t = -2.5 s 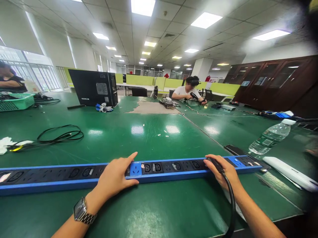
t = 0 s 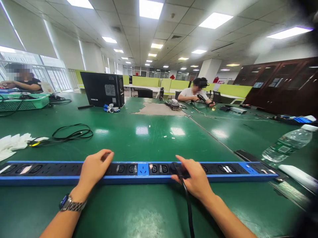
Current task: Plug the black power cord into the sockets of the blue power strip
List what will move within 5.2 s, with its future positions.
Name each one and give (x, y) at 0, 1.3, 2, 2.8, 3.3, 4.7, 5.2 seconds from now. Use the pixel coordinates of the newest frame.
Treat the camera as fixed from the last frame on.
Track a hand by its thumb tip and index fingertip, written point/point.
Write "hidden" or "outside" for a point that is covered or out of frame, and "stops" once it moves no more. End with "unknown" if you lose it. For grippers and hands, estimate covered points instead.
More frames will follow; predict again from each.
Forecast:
black power cord with plug: (186, 192) (146, 193) (184, 193) (238, 193) (240, 195) (186, 196) (188, 196)
left hand: (111, 154)/(111, 156) (140, 174)/(146, 164) (175, 172)/(178, 166) (160, 179)/(156, 158) (162, 178)/(158, 158) (175, 171)/(185, 163) (178, 176)/(183, 164)
right hand: (175, 172)/(176, 160) (196, 163)/(193, 162) (194, 163)/(191, 161) (215, 162)/(216, 160) (212, 171)/(211, 163) (209, 177)/(219, 163) (200, 179)/(207, 163)

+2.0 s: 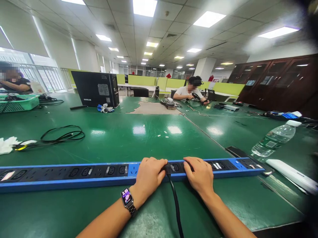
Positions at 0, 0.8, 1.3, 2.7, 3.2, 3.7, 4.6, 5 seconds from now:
black power cord with plug: (174, 190) (226, 188) (228, 190) (176, 194) (178, 194) (180, 194) (231, 190) (229, 190)
left hand: (166, 170)/(169, 164) (152, 178)/(148, 157) (153, 177)/(150, 158) (166, 170)/(175, 161) (168, 174)/(174, 162) (154, 181)/(150, 156) (154, 178)/(150, 160) (192, 173)/(192, 158)
right hand: (185, 161)/(183, 159) (204, 159)/(207, 157) (202, 167)/(201, 160) (201, 174)/(210, 159) (191, 176)/(198, 160) (166, 167)/(167, 162) (206, 164)/(205, 158) (201, 173)/(206, 156)

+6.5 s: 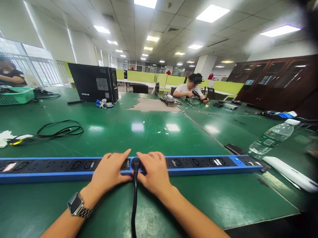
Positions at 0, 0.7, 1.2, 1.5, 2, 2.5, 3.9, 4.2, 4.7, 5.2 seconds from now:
black power cord with plug: (136, 190) (185, 187) (181, 188) (180, 189) (87, 199) (90, 197) (130, 192) (96, 200) (94, 199) (96, 197)
left hand: (128, 173)/(130, 151) (130, 176)/(130, 152) (153, 175)/(155, 158) (168, 164)/(172, 157) (96, 166)/(98, 156) (104, 174)/(95, 146) (123, 164)/(131, 156) (93, 167)/(96, 157) (95, 167)/(101, 159) (95, 172)/(98, 146)
right hand: (135, 170)/(138, 156) (166, 161)/(167, 156) (163, 173)/(169, 153) (166, 171)/(172, 157) (163, 173)/(172, 156) (108, 172)/(110, 157) (140, 175)/(144, 157) (140, 175)/(145, 157) (133, 177)/(140, 157) (92, 164)/(94, 158)

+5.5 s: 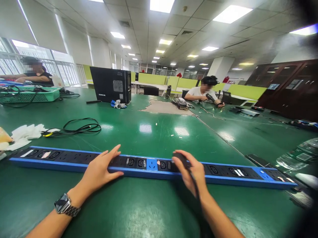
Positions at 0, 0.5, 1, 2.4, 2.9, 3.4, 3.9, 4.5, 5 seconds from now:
black power cord with plug: (196, 186) (199, 193) (199, 195) (153, 189) (220, 183) (252, 195) (251, 196) (252, 203) (251, 196)
left hand: (121, 170)/(119, 144) (126, 164)/(123, 147) (186, 170)/(192, 164) (150, 173)/(153, 145) (149, 175)/(149, 145) (150, 174)/(150, 146) (149, 173)/(150, 149) (165, 170)/(166, 156) (233, 175)/(227, 170)
right hand: (171, 158)/(172, 153) (179, 168)/(181, 159) (184, 173)/(189, 160) (172, 175)/(179, 159) (199, 157)/(199, 151) (225, 169)/(222, 164) (219, 172)/(223, 162) (218, 174)/(227, 164) (220, 178)/(226, 165)

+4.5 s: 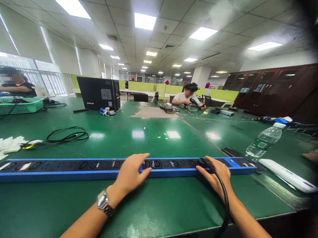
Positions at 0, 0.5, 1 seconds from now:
black power cord with plug: (223, 187) (220, 180) (205, 172)
left hand: (149, 167)/(150, 155) (207, 166)/(203, 161) (194, 153)/(197, 149)

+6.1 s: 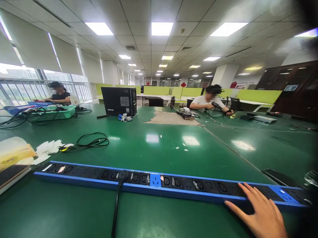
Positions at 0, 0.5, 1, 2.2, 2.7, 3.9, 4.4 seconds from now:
black power cord with plug: (117, 197) (120, 194) (175, 197) (121, 201) (121, 201) (207, 207) (204, 210)
right hand: (232, 202)/(240, 185) (116, 182)/(123, 169) (156, 175)/(155, 170) (159, 193)/(161, 173) (153, 188)/(154, 172) (188, 184)/(185, 176) (189, 192)/(192, 177)

